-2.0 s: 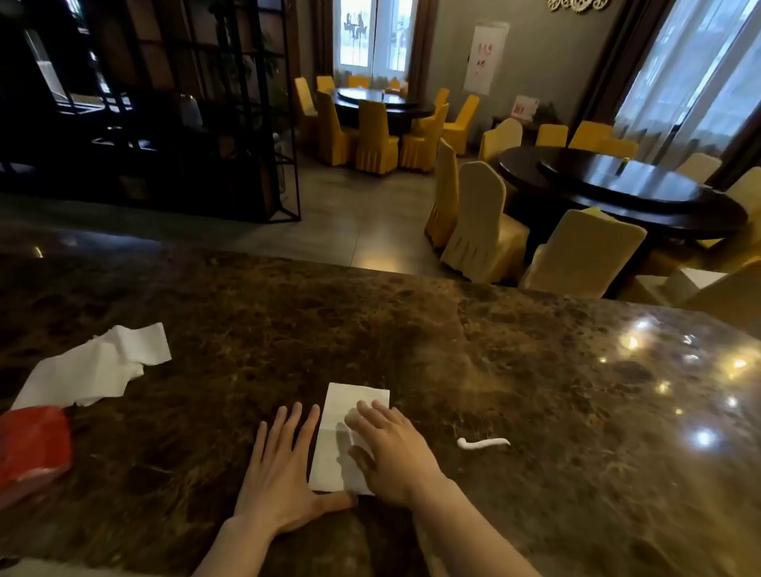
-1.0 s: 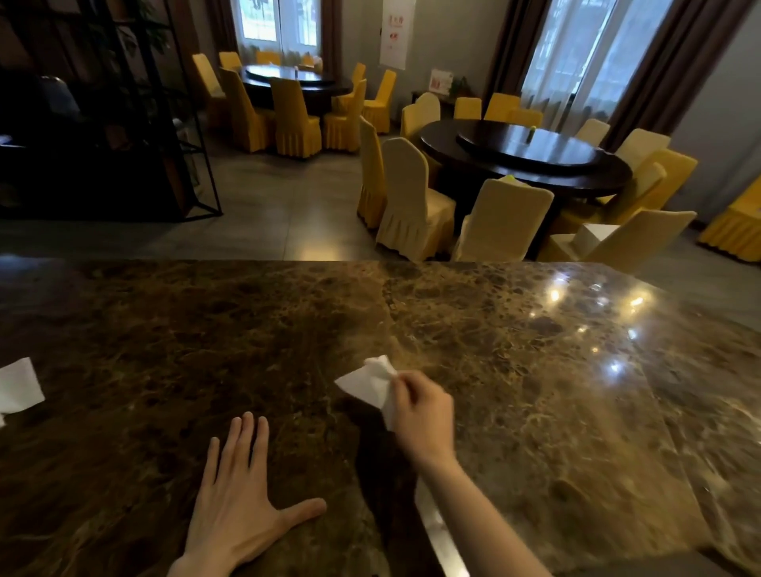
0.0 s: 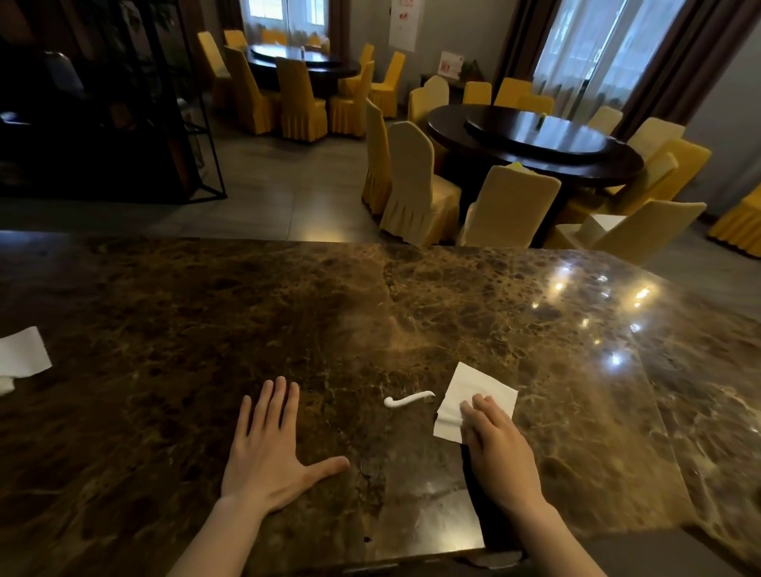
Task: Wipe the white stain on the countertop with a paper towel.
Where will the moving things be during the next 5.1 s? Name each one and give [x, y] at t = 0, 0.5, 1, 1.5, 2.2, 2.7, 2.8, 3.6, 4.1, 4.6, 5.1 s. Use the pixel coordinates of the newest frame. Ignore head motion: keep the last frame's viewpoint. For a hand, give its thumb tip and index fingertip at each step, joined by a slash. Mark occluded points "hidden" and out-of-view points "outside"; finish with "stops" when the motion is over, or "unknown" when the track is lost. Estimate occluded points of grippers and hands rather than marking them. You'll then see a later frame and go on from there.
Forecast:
white paper towel: [474, 403] [443, 379] [442, 395] [419, 401] [418, 400] [444, 392] [444, 401] [468, 392] [457, 380] [461, 430] [458, 440]
right hand: [467, 429]/[465, 406] [455, 381]/[443, 374] [417, 424]/[432, 385] [412, 416]/[411, 384] [405, 411]/[403, 380] [439, 401]/[432, 390] [439, 424]/[429, 404] [473, 415]/[463, 405] [459, 392]/[453, 388] [462, 453]/[451, 439] [465, 467]/[453, 463]

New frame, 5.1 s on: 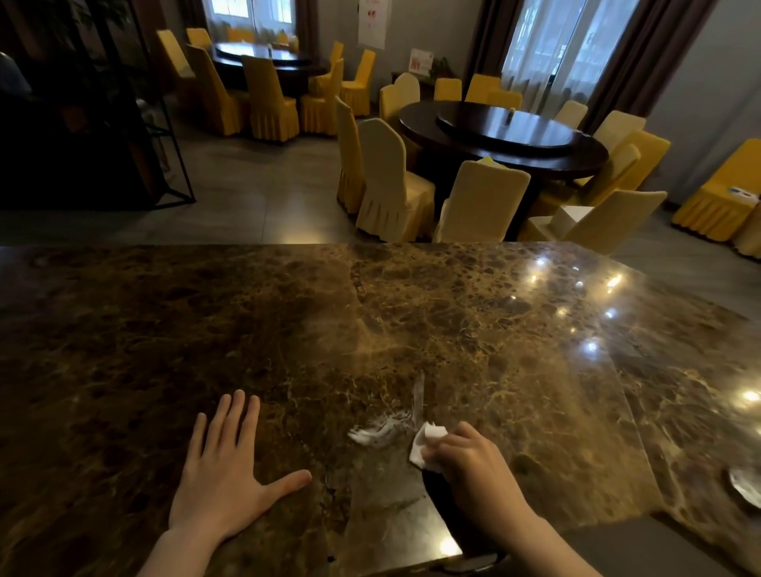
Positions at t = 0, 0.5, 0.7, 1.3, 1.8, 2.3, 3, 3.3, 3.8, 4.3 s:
white paper towel: [426, 444] [410, 368] [420, 388] [406, 388] [419, 397] [431, 384] [421, 425] [434, 399] [402, 402] [390, 417]
right hand: [434, 472]/[421, 468] [421, 398]/[400, 387] [425, 412]/[417, 406] [407, 416]/[398, 416] [430, 419]/[421, 421] [442, 409]/[429, 404] [435, 463]/[416, 455] [448, 418]/[432, 415] [417, 431]/[399, 431] [401, 445]/[385, 445]

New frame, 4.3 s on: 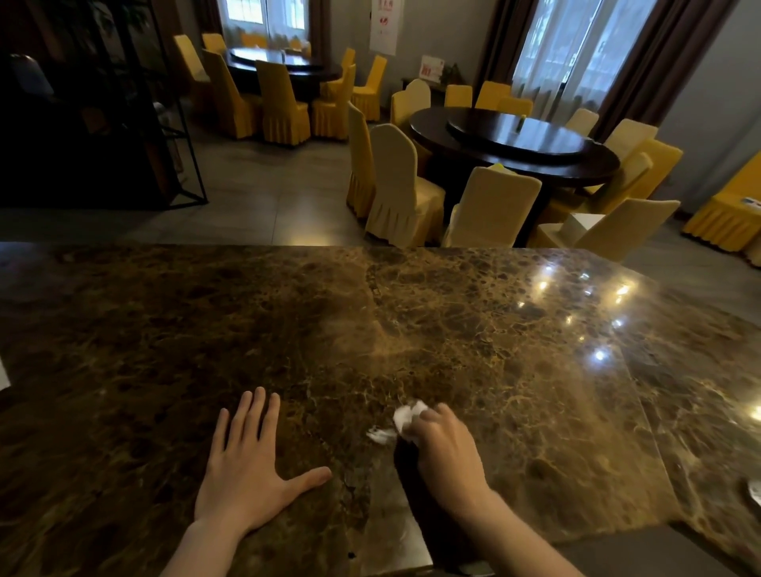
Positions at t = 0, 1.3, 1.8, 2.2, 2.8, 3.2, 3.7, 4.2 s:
white paper towel: [408, 418] [386, 430] [425, 408] [402, 419] [422, 390] [395, 397] [331, 425] [413, 400]
right hand: [419, 446]/[403, 445] [390, 464]/[377, 432] [421, 449]/[412, 429] [392, 460]/[383, 448] [431, 412]/[414, 406] [403, 413]/[387, 407] [344, 451]/[327, 445] [417, 426]/[402, 417]

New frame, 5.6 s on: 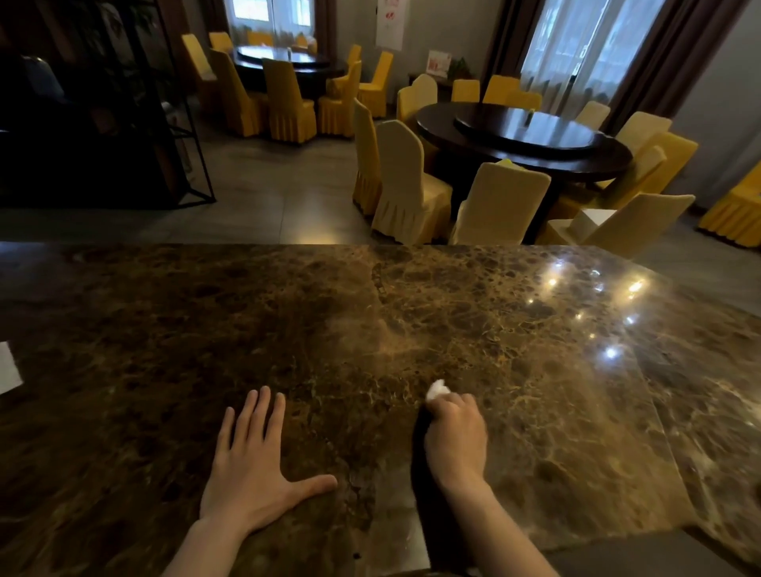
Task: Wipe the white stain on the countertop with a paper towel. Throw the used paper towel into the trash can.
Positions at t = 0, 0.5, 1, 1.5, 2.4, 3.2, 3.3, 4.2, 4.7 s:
white paper towel: [436, 390] [426, 392] [446, 385] [424, 411] [365, 400] [437, 418] [443, 413] outside hidden
right hand: [444, 423]/[424, 408] [433, 419]/[415, 398] [454, 406]/[440, 395] [423, 428]/[415, 428] [371, 431]/[352, 410] [433, 439]/[432, 440] [442, 433]/[439, 432] outside outside

